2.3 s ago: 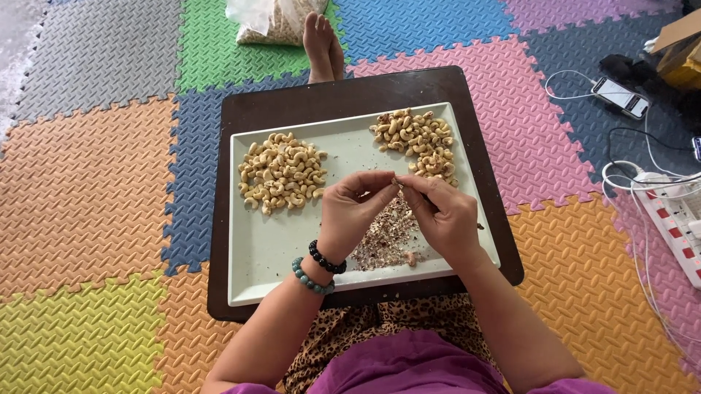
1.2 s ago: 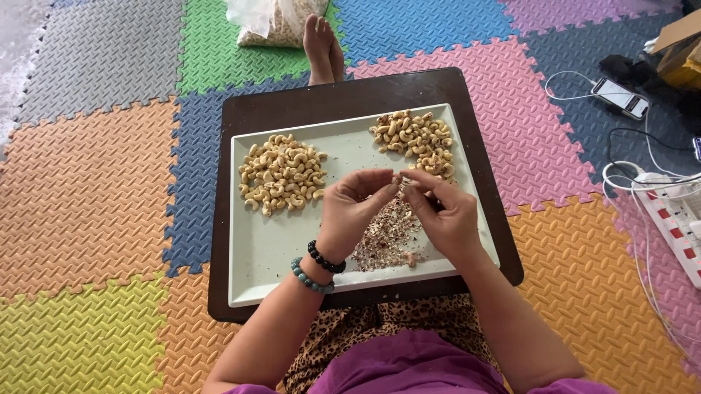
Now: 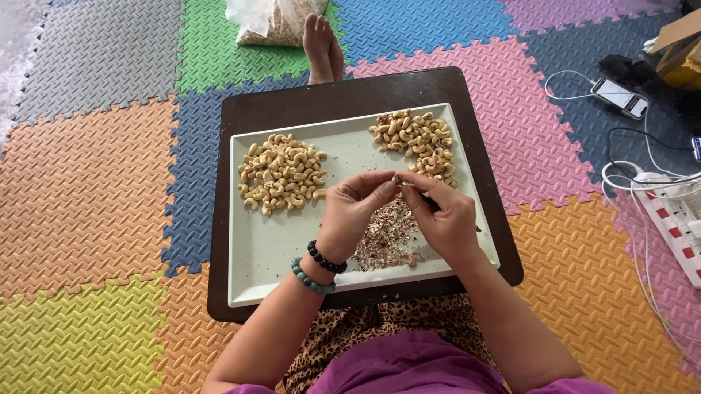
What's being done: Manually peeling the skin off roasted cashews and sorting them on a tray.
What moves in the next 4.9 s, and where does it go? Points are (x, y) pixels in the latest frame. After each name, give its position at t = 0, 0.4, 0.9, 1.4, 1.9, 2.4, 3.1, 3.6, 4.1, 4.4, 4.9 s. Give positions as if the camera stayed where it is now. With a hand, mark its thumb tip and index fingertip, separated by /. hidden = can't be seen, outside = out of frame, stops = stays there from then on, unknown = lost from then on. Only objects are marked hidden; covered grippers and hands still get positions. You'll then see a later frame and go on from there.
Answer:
left hand: (393, 186)/(391, 174) (396, 190)/(393, 178) (395, 190)/(377, 152) (393, 192)/(379, 153) (390, 190)/(379, 154) (392, 192)/(382, 155) (390, 185)/(389, 178) (395, 187)/(391, 182) (393, 188)/(388, 179) (395, 190)/(389, 176) (392, 187)/(384, 168)

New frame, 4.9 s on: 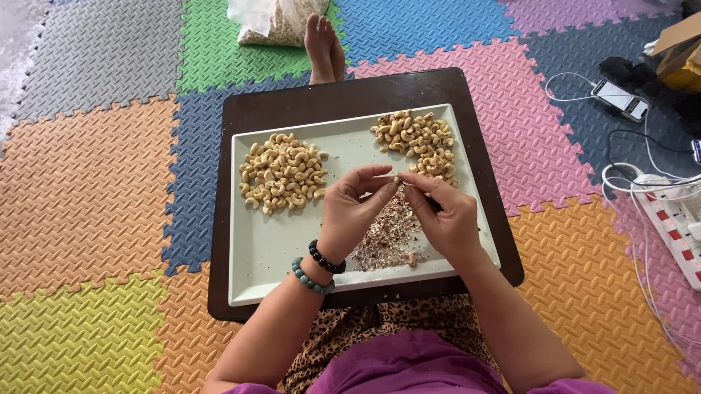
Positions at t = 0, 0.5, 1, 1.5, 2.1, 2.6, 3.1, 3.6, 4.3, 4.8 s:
small dark-handled peeling knife: (433, 204) (436, 200) (433, 204) (437, 201) (452, 202) (453, 200) (433, 207) (435, 208) (434, 202) (430, 202)
roasted cashew: hidden hidden hidden hidden hidden hidden (382, 135) (399, 183) (387, 184) (384, 183)
left hand: (394, 187)/(386, 167) (396, 187)/(388, 169) (397, 188)/(391, 180) (388, 185)/(383, 178) (286, 118)/(284, 118) (381, 152)/(381, 152) (382, 156)/(379, 149) (396, 188)/(393, 181) (382, 188)/(385, 175) (384, 189)/(381, 175)
right hand: (406, 186)/(402, 174) (413, 182)/(407, 175) (405, 187)/(402, 179) (413, 182)/(407, 175) (433, 179)/(429, 171) (435, 181)/(430, 173) (401, 201)/(397, 192) (411, 192)/(405, 176) (404, 196)/(395, 188) (407, 189)/(403, 175)

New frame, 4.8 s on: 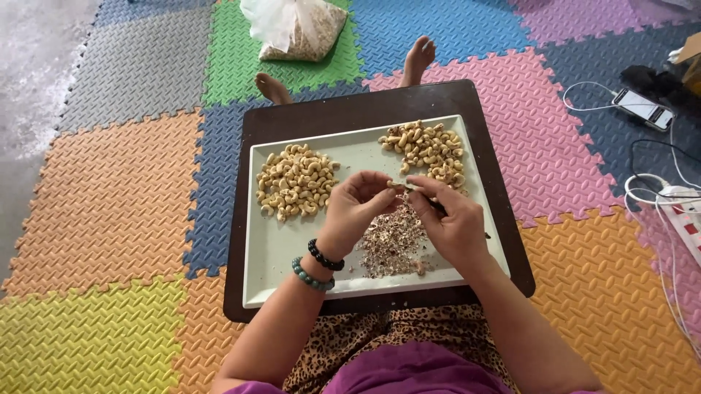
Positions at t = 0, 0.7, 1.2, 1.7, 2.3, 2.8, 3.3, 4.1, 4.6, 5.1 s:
roasted cashew: (392, 186) (403, 188) (408, 185) (405, 188) (406, 188) (405, 179) (404, 180) stops
left hand: (391, 192)/(389, 178) (407, 196)/(401, 188) (405, 195)/(402, 168) (406, 198)/(402, 175) (407, 200)/(404, 181) (402, 191)/(403, 167) (399, 190)/(401, 169) (401, 191)/(401, 171) (401, 194)/(398, 168) (401, 196)/(394, 164)

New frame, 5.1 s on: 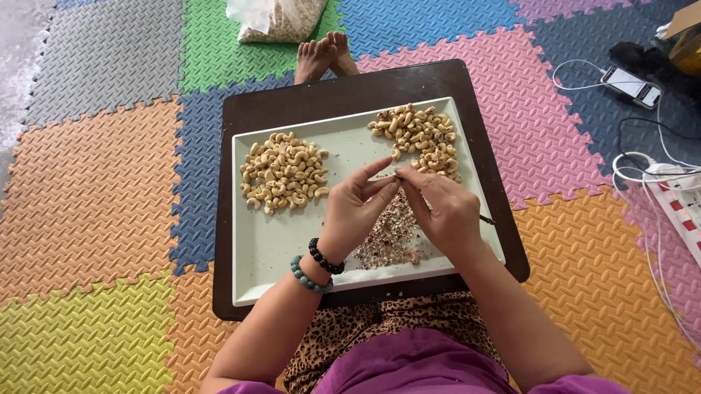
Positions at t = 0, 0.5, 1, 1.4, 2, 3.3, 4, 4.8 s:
roasted cashew: (395, 154) (395, 154) (395, 154) (395, 154) (395, 154) (395, 154) (395, 157) (393, 174)
left hand: (394, 190)/(385, 156) (390, 184)/(385, 162) (381, 175)/(386, 168) (386, 178)/(393, 172) (386, 180)/(392, 176) (309, 155)/(304, 146) (394, 166)/(394, 158) (390, 171)/(395, 165)
right hand: (404, 185)/(399, 171) (403, 184)/(399, 172) (401, 191)/(398, 174) (398, 192)/(396, 171) (402, 186)/(396, 174) (425, 170)/(419, 164) (429, 169)/(423, 162) (408, 182)/(403, 170)

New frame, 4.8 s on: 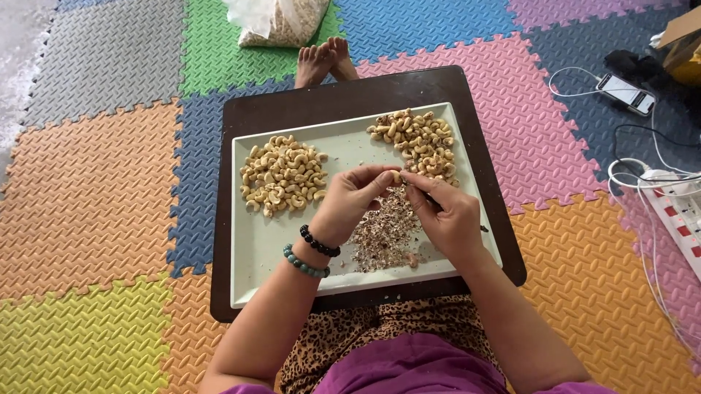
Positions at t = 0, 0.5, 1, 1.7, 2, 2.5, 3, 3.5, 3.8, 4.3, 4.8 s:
left hand: (390, 175)/(395, 169) (392, 176)/(396, 172) (391, 176)/(397, 171) (385, 175)/(388, 171) (391, 177)/(388, 165) (407, 189)/(402, 167) (403, 190)/(399, 171) (396, 185)/(394, 180) (402, 188)/(400, 171) stops

